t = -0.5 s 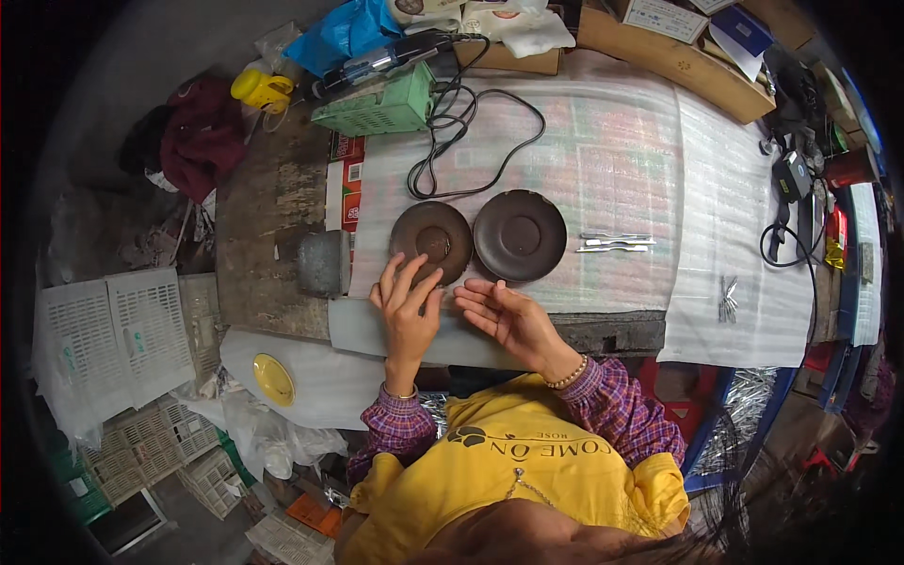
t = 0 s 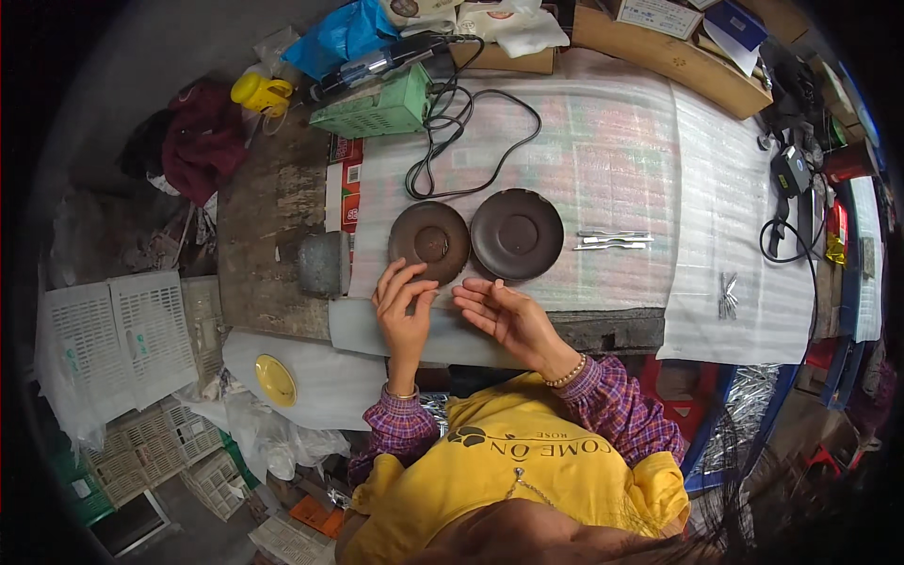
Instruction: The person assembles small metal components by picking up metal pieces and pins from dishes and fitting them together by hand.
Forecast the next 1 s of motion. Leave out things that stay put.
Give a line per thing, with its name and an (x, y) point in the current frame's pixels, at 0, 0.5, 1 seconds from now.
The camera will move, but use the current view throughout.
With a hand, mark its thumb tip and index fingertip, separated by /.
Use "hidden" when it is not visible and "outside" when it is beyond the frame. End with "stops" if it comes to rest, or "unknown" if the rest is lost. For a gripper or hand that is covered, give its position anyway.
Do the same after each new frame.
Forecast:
left hand: (432, 290)/(431, 287) (260, 398)/(199, 274) unknown
right hand: (498, 280)/(467, 285) (506, 312)/(477, 317) (681, 371)/(659, 368)

